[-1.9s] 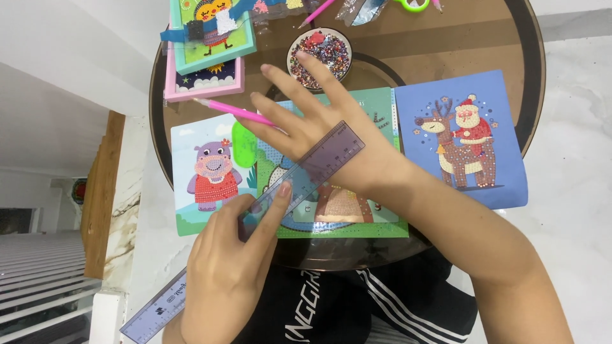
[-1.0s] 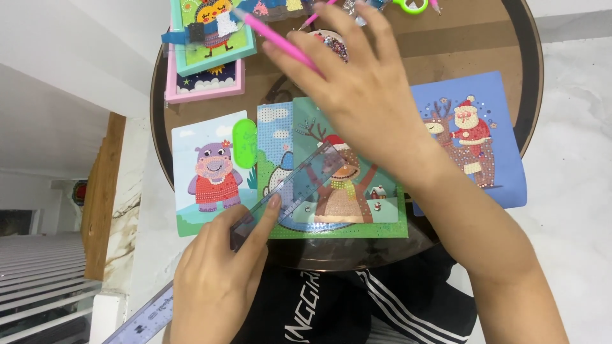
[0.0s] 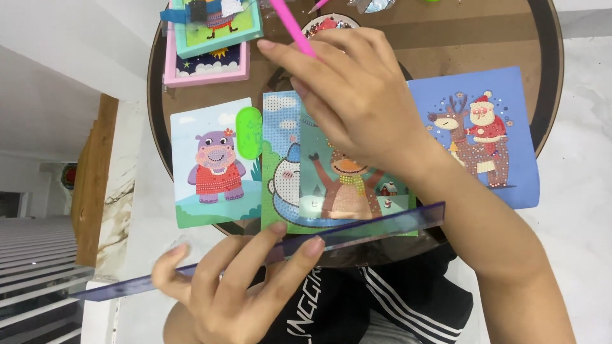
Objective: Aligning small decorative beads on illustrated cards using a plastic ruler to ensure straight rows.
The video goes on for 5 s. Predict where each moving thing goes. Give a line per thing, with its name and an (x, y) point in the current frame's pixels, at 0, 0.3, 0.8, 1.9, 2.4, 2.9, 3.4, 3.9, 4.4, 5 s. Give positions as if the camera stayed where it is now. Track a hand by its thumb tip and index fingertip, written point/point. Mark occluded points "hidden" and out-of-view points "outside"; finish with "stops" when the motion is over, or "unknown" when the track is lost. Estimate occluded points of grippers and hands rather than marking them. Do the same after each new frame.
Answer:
translucent purple plastic ruler: (263, 253) (244, 259) (173, 224) (189, 198) (200, 220) (204, 226) (198, 219) (217, 221) (212, 218) (236, 201)
pink bead applicator pen: (292, 25) (305, 21) (302, 25) (264, 56) (248, 93) (244, 133) (251, 113) (244, 137) (256, 116) (253, 130)
left hand: (279, 239)/(314, 238) (282, 237)/(317, 242) (228, 186)/(268, 170) (275, 229)/(208, 149) (233, 224)/(195, 193) (238, 234)/(200, 196) (217, 239)/(152, 225) (253, 228)/(195, 215) (223, 246)/(163, 233) (254, 223)/(206, 201)
right hand: (298, 76)/(270, 46) (297, 78)/(280, 43) (305, 136)/(290, 81) (281, 170)/(269, 117) (272, 191)/(255, 140) (266, 200)/(249, 158) (274, 188)/(254, 150) (274, 199)/(253, 164) (284, 187)/(264, 146) (282, 190)/(263, 159)

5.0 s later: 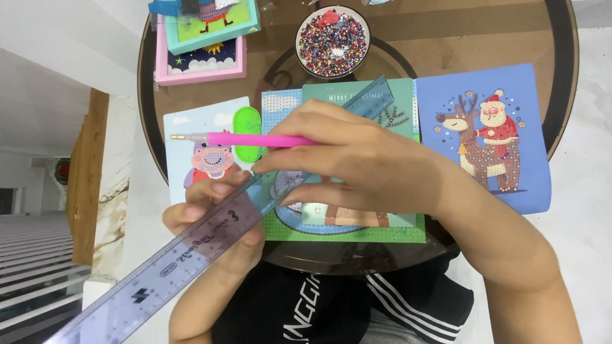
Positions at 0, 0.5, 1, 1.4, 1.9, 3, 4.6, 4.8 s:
translucent purple plastic ruler: (233, 216) (247, 198) (247, 198) (258, 191) (269, 174) (273, 167) (297, 214) (297, 209)
pink bead applicator pen: (251, 140) (249, 144) (245, 140) (247, 143) (247, 133) (246, 129) (363, 5) (326, 17)
left hand: (253, 236)/(201, 215) (244, 241)/(193, 228) (246, 247)/(196, 225) (247, 240)/(199, 228) (230, 242)/(187, 222) (193, 291)/(144, 259) (216, 325)/(186, 339) (301, 333)/(160, 274)
right hand: (283, 203)/(262, 171) (276, 208)/(253, 166) (278, 201)/(255, 172) (272, 209)/(249, 171) (278, 193)/(256, 164) (277, 179)/(254, 159) (322, 37)/(375, 74) (309, 58)/(361, 88)

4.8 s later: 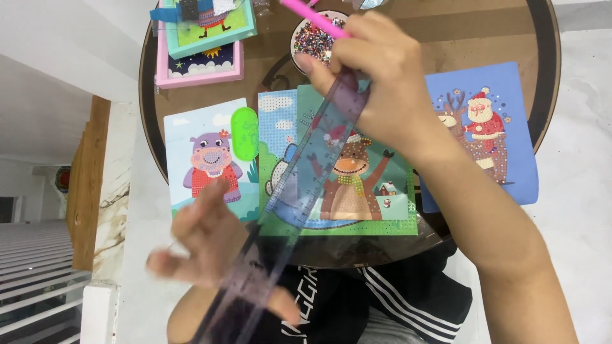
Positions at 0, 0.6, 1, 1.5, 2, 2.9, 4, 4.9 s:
translucent purple plastic ruler: (292, 201) (279, 197) (294, 165) (288, 173) (278, 174) (242, 209) (284, 159) (287, 175)
pink bead applicator pen: (316, 18) (323, 17) (324, 17) (317, 20) (316, 21) (283, 29) (312, 55) (314, 48)
left hand: (298, 321)/(161, 259) (313, 236)/(188, 135) (309, 231)/(196, 126) (312, 236)/(194, 132) (302, 230)/(290, 215) (261, 236)/(219, 145) (306, 229)/(189, 127) (304, 234)/(192, 127)
right hand: (301, 56)/(350, 84) (313, 50)/(357, 79) (322, 46)/(357, 75) (357, 71)/(348, 83) (323, 63)/(347, 82) (308, 89)/(287, 52) (293, 76)/(339, 74) (298, 70)/(343, 70)

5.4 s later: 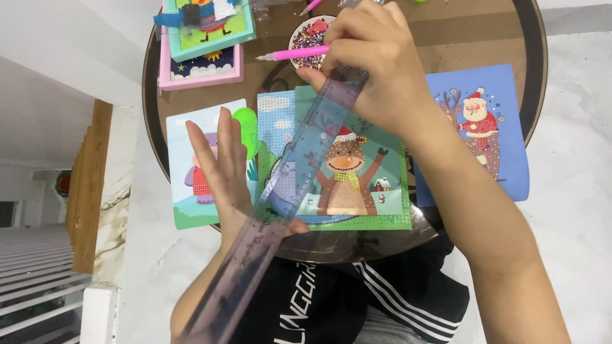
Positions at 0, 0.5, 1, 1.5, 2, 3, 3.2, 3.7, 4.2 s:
translucent purple plastic ruler: (287, 186) (280, 161) (262, 174) (244, 152) (306, 209) (240, 201) (206, 202) (159, 210) (159, 207)
pink bead applicator pen: (308, 52) (308, 54) (321, 8) hidden hidden (384, 3) outside (347, 25) (343, 29)
left hand: (300, 231)/(192, 127) (267, 218)/(240, 131) (248, 237)/(249, 154) (195, 283)/(187, 194) (307, 278)/(304, 234) (218, 269)/(204, 239) (184, 295)/(164, 287) (142, 317)/(127, 298) (140, 311)/(126, 294)
right hand: (299, 68)/(337, 73) (293, 79)/(333, 74) (301, 60)/(308, 21) unknown

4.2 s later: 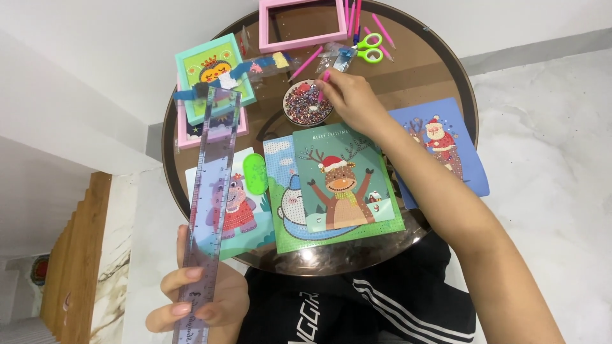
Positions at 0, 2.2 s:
pink bead applicator pen: (323, 88) (467, 142)
right hand: (319, 84)/(322, 97) (471, 136)/(455, 144)

